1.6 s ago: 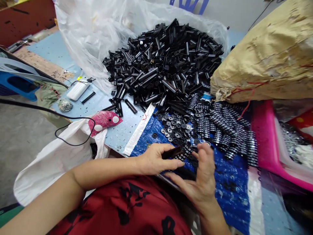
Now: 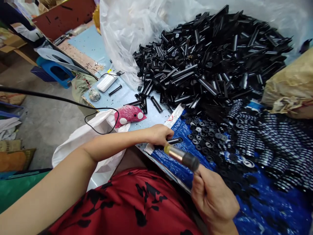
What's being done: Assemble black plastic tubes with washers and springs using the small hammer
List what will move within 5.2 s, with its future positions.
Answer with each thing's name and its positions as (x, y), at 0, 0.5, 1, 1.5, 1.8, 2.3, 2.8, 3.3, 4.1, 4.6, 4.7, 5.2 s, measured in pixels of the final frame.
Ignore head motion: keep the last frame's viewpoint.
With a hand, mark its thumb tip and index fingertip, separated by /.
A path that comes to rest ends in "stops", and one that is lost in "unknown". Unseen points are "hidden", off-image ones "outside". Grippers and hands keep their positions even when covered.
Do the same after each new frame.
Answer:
small hammer: (195, 170) (194, 171) (200, 172) (207, 176) (207, 176) (207, 176) (207, 176) (207, 176) (204, 166) (186, 168) (169, 163) (187, 169)
black plastic tube: (174, 141) (131, 146) hidden hidden hidden hidden hidden hidden hidden hidden hidden hidden
black plastic tube: (156, 104) (156, 104) (156, 104) (174, 125) (174, 129) (191, 147) (207, 158) (201, 161) (170, 141) (171, 141) (171, 141) hidden
studded black spring comb: hidden hidden hidden hidden (260, 149) (230, 174) (221, 161) (205, 167) hidden hidden hidden hidden
left hand: (171, 151)/(167, 142) (130, 152)/(132, 146) (155, 105)/(154, 107) (177, 127)/(171, 126) (183, 127)/(176, 127) (204, 148)/(194, 151) (226, 176)/(218, 169) (218, 153)/(205, 164) (172, 147)/(170, 140) (171, 150)/(167, 140) (172, 150)/(169, 140) (140, 118)/(139, 114)
right hand: (190, 171)/(190, 160) (197, 179)/(199, 170) (221, 174)/(221, 168) (236, 136)/(248, 133) (257, 156)/(259, 148) (254, 164)/(223, 153) (227, 175)/(235, 150) (186, 175)/(233, 164) (205, 177)/(208, 169) (187, 172)/(187, 162) (178, 172)/(178, 162) (196, 181)/(195, 169)

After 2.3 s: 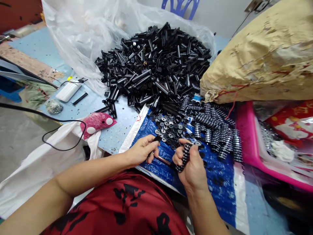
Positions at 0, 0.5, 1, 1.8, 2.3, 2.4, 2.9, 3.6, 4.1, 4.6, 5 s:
small hammer: (167, 163) (167, 163) (167, 163) (166, 156) (148, 163) (137, 162) (153, 163) (163, 164) stops
black plastic tube: (154, 143) (165, 149) (160, 153) (141, 141) (141, 141) (141, 141) hidden hidden hidden hidden hidden
studded black spring comb: (184, 157) (175, 148) (164, 157) hidden hidden hidden hidden hidden hidden hidden hidden
black plastic tube: hidden hidden hidden hidden hidden hidden hidden (124, 100) (148, 136) (155, 142) (155, 145)
studded black spring comb: hidden hidden hidden hidden hidden hidden hidden hidden (209, 125) (180, 151) (173, 157)
left hand: (162, 141)/(158, 145) (178, 160)/(174, 156) (169, 143)/(166, 154) (143, 146)/(142, 140) (143, 149)/(138, 140) (144, 148)/(140, 141) (107, 126)/(107, 122) (126, 97)/(124, 101) (146, 132)/(148, 130) (153, 138)/(150, 134) (161, 131)/(160, 135)
right hand: (194, 145)/(179, 141) (177, 159)/(184, 137) (154, 168)/(178, 149) (170, 165)/(171, 158) (154, 166)/(153, 157) (149, 167)/(147, 158) (165, 171)/(164, 160) (188, 148)/(189, 141) (204, 131)/(210, 122) (190, 141)/(175, 141) (180, 145)/(169, 143)

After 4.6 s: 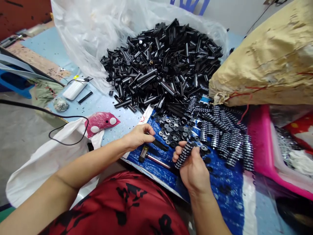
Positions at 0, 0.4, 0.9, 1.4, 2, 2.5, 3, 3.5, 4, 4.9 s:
small hammer: (167, 166) (167, 166) (167, 166) (167, 166) (167, 166) (160, 151) (147, 165) (164, 165) (169, 168) (169, 168)
black plastic tube: (158, 144) (159, 148) (167, 153) (162, 159) (159, 145) (145, 138) (145, 139) hidden hidden hidden
studded black spring comb: (184, 155) (177, 160) (178, 152) (165, 165) (154, 154) hidden hidden hidden hidden hidden
black plastic tube: hidden hidden hidden hidden hidden hidden hidden hidden (123, 103) (150, 137)
studded black spring comb: hidden hidden hidden hidden hidden hidden hidden hidden (217, 126) (189, 151)
left hand: (156, 140)/(154, 136) (165, 134)/(164, 137) (179, 164)/(172, 161) (168, 143)/(169, 153) (163, 150)/(163, 146) (148, 148)/(144, 140) (146, 146)/(143, 139) (120, 124)/(121, 122) (126, 113)/(126, 116) (157, 128)/(158, 133)
right hand: (196, 145)/(180, 144) (185, 149)/(173, 145) (182, 155)/(179, 141) (155, 173)/(179, 152) (155, 171)/(174, 151) (167, 159)/(168, 152) (152, 170)/(150, 162) (165, 168)/(168, 160) (216, 126)/(219, 122) (202, 139)/(185, 136)

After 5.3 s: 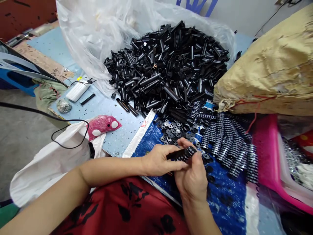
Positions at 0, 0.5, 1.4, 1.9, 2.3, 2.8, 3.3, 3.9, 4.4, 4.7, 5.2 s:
small hammer: (170, 174) (170, 174) (170, 174) (170, 174) (170, 174) (164, 153) (150, 168) (167, 171) stops
black plastic tube: (175, 155) (164, 158) (162, 161) (160, 161) (158, 149) (146, 142) (147, 141) hidden hidden hidden hidden
studded black spring comb: (186, 154) (168, 164) (164, 165) (162, 166) hidden hidden hidden hidden hidden hidden hidden
black plastic tube: (123, 104) (123, 104) (123, 104) (123, 104) (123, 104) (123, 104) (123, 104) (127, 109) (147, 140) (144, 138) (141, 127)
studded black spring comb: hidden hidden hidden hidden hidden hidden hidden hidden (213, 132) (213, 149) (185, 165)
left hand: (187, 167)/(183, 160) (170, 146)/(167, 158) (168, 167)/(169, 168) (170, 154)/(167, 158) (162, 156)/(160, 150) (149, 152)/(144, 144) (145, 149)/(143, 143) (132, 114)/(132, 115) (144, 143)/(144, 143) (144, 138)/(143, 136) (143, 133)/(144, 129)
right hand: (198, 155)/(186, 142) (160, 173)/(186, 153) (163, 171)/(165, 154) (154, 174)/(175, 157) (155, 177)/(173, 155) (167, 162)/(168, 155) (151, 173)/(150, 165) (177, 164)/(178, 157) (209, 134)/(218, 129) (212, 149)/(212, 141) (195, 154)/(181, 148)

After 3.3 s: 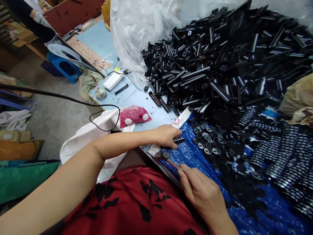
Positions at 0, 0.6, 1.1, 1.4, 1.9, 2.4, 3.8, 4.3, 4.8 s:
small hammer: (178, 167) (199, 176) (203, 178) (203, 178) (203, 178) (203, 178) (203, 178) (196, 161) (183, 170)
black plastic tube: (155, 99) (159, 103) (179, 138) (174, 136) (175, 123) (211, 156) (195, 151) (175, 141) (175, 143)
studded black spring comb: hidden hidden (272, 146) (275, 168) (230, 177) (226, 177) (185, 159) hidden hidden
left hand: (174, 147)/(172, 141) (163, 108)/(163, 110) (174, 140)/(173, 141) (175, 135)/(172, 134) (176, 130)/(178, 126) (230, 177)/(214, 165) (200, 156)/(192, 151) (177, 152)/(173, 144) (168, 149)/(167, 144)
right hand: (181, 173)/(181, 165) (215, 173)/(216, 165) (265, 147)/(280, 144) (277, 167)/(270, 157) (253, 167)/(223, 156) (257, 172)/(223, 158) (188, 180)/(211, 166) (202, 172)/(205, 163) (188, 179)/(187, 168)

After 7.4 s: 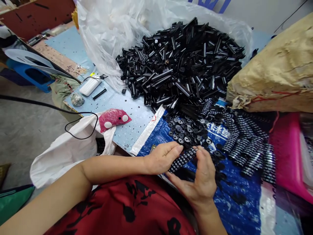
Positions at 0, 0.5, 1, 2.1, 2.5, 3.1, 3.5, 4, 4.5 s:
small hammer: (178, 166) (178, 166) (178, 166) (178, 166) (178, 166) (178, 166) (197, 159) (157, 157) (191, 169)
black plastic tube: (178, 155) (175, 155) (170, 149) (170, 155) (169, 157) (169, 148) (155, 138) (154, 137) hidden
studded black spring comb: (182, 159) (179, 161) hidden (173, 159) (172, 162) (162, 159) hidden hidden hidden
left hand: (183, 147)/(176, 157) (184, 147)/(177, 154) (181, 151)/(175, 156) (180, 148)/(177, 151) (181, 151)/(176, 154) (174, 151)/(168, 147) (157, 145)/(152, 138) (157, 146)/(152, 137) (119, 158)/(125, 144)
right hand: (167, 169)/(201, 152) (167, 171)/(193, 149) (178, 157)/(171, 149) (163, 168)/(187, 152) (163, 173)/(189, 153) (165, 172)/(184, 153) (191, 167)/(191, 158) (164, 164)/(163, 155) (195, 170)/(200, 161)

